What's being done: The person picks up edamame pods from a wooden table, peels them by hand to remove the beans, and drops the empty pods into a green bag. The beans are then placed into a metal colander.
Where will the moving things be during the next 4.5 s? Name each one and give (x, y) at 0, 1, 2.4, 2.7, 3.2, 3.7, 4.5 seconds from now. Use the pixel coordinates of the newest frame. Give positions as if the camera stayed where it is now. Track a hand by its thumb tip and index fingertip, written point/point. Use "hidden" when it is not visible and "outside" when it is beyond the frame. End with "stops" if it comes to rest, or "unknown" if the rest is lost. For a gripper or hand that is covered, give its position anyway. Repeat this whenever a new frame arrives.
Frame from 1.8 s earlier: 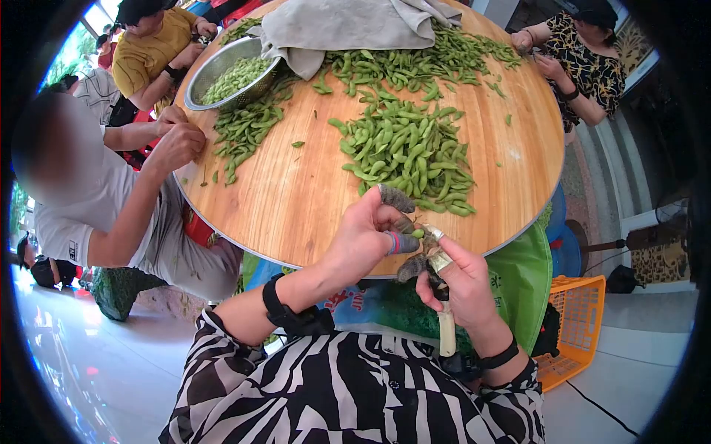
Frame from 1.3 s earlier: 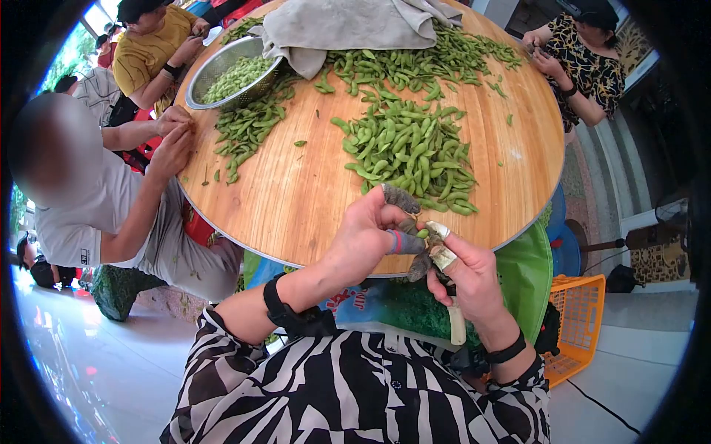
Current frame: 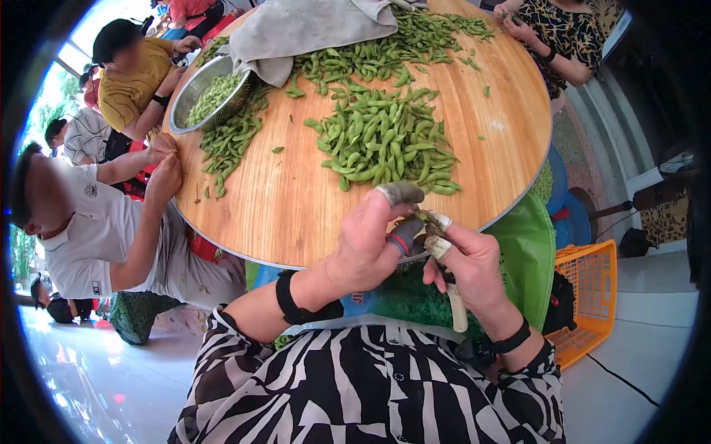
small knife with cream handle and black tape: (450, 280) (454, 267) (428, 299) (431, 287) (457, 291) (442, 302) (437, 277)
green edamame pod: (422, 218) (418, 236) hidden hidden hidden hidden hidden
left hand: (409, 227)/(417, 196) (405, 245)/(407, 211) (354, 301)/(374, 289) (295, 304)/(299, 297) (231, 319)/(229, 319) (361, 182)/(361, 172) (407, 216)/(399, 208)
right hand: (435, 242)/(421, 219) (425, 262)/(432, 248) (423, 303)/(419, 293) (420, 292)/(422, 282) (446, 261)/(434, 259) (440, 258)/(417, 259) (437, 227)/(408, 213)

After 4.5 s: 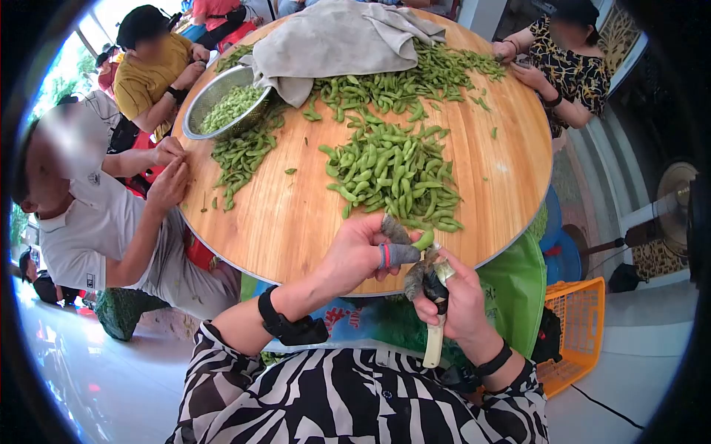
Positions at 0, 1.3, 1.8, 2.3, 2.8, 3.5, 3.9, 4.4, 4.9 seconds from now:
small knife with cream handle and black tape: (438, 310) (445, 318) (451, 312) (460, 281) (451, 295) (439, 312) (451, 311) (453, 308) (455, 304)
green edamame pod: (423, 240) (422, 259) (431, 244) (435, 264) (426, 278) (423, 298) (427, 304) (419, 307) hidden
left hand: (416, 252)/(408, 243) (414, 269)/(419, 250) (414, 244)/(416, 249) (415, 274)/(424, 275) (416, 289)/(421, 295) (412, 295)/(417, 303) (407, 313)/(417, 310) (404, 324)/(410, 322) (242, 345)/(241, 340)
right hand: (441, 264)/(416, 248) (446, 267)/(421, 253) (451, 260)/(427, 242) (437, 277)/(452, 244) (431, 297)/(438, 269) (429, 312)/(436, 299) (438, 312)/(447, 302) (426, 318)/(429, 301) (436, 306)/(431, 290)

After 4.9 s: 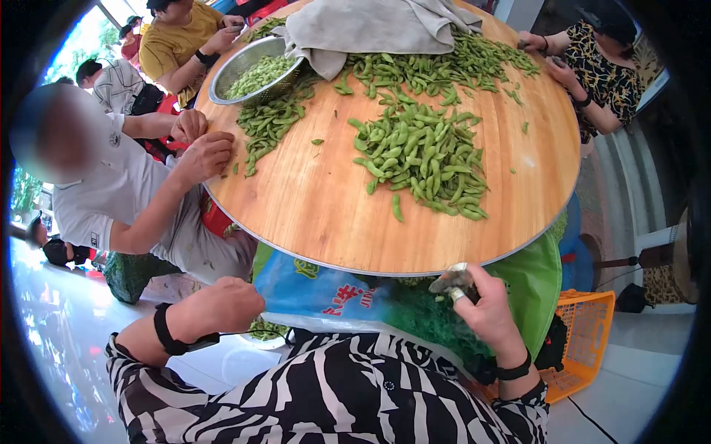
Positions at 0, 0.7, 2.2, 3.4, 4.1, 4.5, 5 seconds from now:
small knife with cream handle and black tape: (472, 294) (449, 315) (463, 316) (474, 287) (469, 292) (468, 313) (453, 305)
green edamame pod: (397, 208) (398, 209) (444, 256) (443, 277) hidden hidden hidden
left hand: (250, 314)/(249, 309) (386, 212)/(388, 196) (419, 267)/(440, 249) (444, 257)/(442, 272) (254, 314)/(257, 311) (411, 204)/(424, 192) (424, 212)/(428, 197)
right hand: (453, 294)/(450, 276) (454, 272)/(431, 260) (464, 270)/(441, 246) (450, 277)/(459, 260) (454, 294)/(457, 283) (472, 272)/(456, 269) (454, 269)/(436, 246)

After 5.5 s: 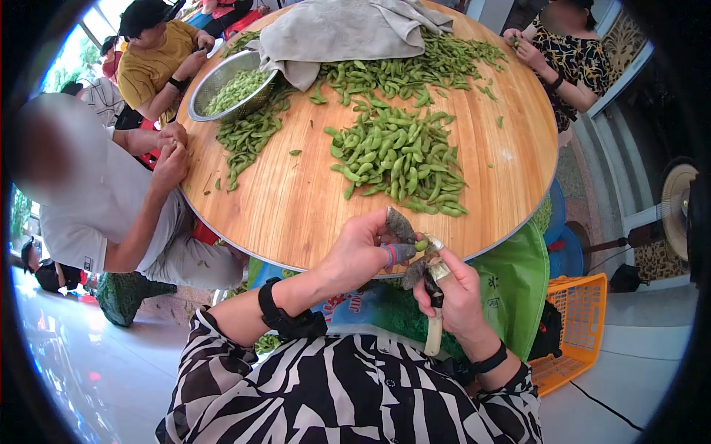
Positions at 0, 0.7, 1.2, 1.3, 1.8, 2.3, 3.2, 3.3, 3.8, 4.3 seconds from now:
small knife with cream handle and black tape: (435, 302) (441, 306) (442, 312) (442, 313) (444, 306) (447, 290) (376, 231) (379, 239) (392, 281) (408, 318)
single pale green bean: hidden hidden (373, 223) (373, 223) (373, 223) (373, 223) (373, 223) (318, 246) (300, 239) hidden
left hand: (410, 253)/(410, 236) (407, 255)/(409, 232) (393, 268)/(415, 247) (398, 267)/(415, 245) (411, 246)/(416, 247) (411, 276)/(416, 256) (296, 292)/(305, 276) (313, 285)/(323, 270) (273, 310)/(276, 303) (276, 261)/(277, 249)
right hand: (438, 259)/(418, 236) (438, 269)/(421, 244) (441, 264)/(420, 243) (442, 265)/(420, 244) (444, 261)/(428, 250) (424, 281)/(431, 271) (374, 234)/(375, 222) (368, 239)/(366, 228) (389, 285)/(391, 273) (402, 327)/(398, 309)

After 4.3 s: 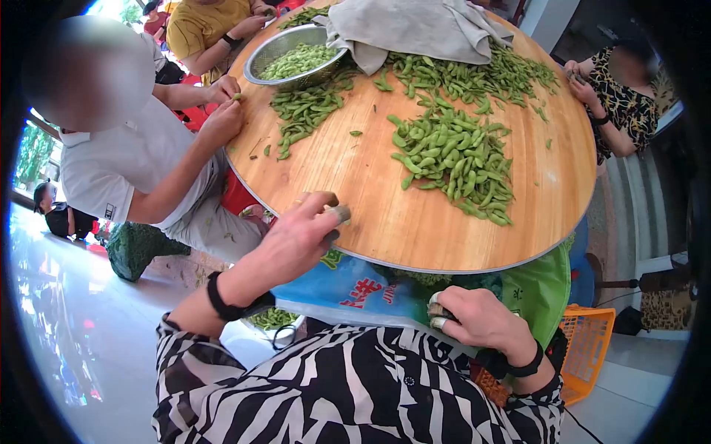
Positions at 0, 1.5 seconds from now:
small knife with cream handle and black tape: (449, 315) (481, 283)
left hand: (327, 238)/(333, 226) (453, 227)/(465, 209)
right hand: (441, 324)/(440, 305) (490, 241)/(475, 215)

